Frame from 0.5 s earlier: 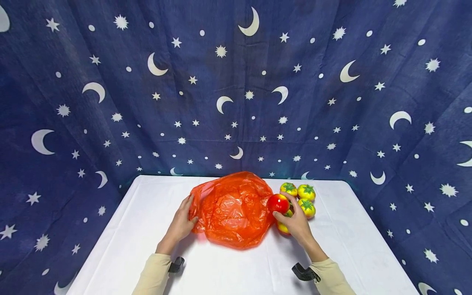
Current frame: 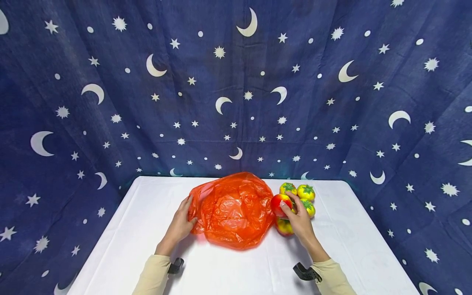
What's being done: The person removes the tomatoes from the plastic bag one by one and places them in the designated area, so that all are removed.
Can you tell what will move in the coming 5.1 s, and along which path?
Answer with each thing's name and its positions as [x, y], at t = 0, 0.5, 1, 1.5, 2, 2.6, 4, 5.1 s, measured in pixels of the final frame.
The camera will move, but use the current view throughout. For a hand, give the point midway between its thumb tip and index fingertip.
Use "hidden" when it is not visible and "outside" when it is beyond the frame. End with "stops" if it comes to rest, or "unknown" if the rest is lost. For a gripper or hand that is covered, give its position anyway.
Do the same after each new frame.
red and yellow tomato: [282, 205] [288, 204] [294, 204] [298, 205] [303, 208] [310, 208] [312, 230] [307, 229]
right hand: [285, 198] [290, 199] [298, 199] [300, 203] [305, 205] [313, 206] [313, 229] [311, 230]

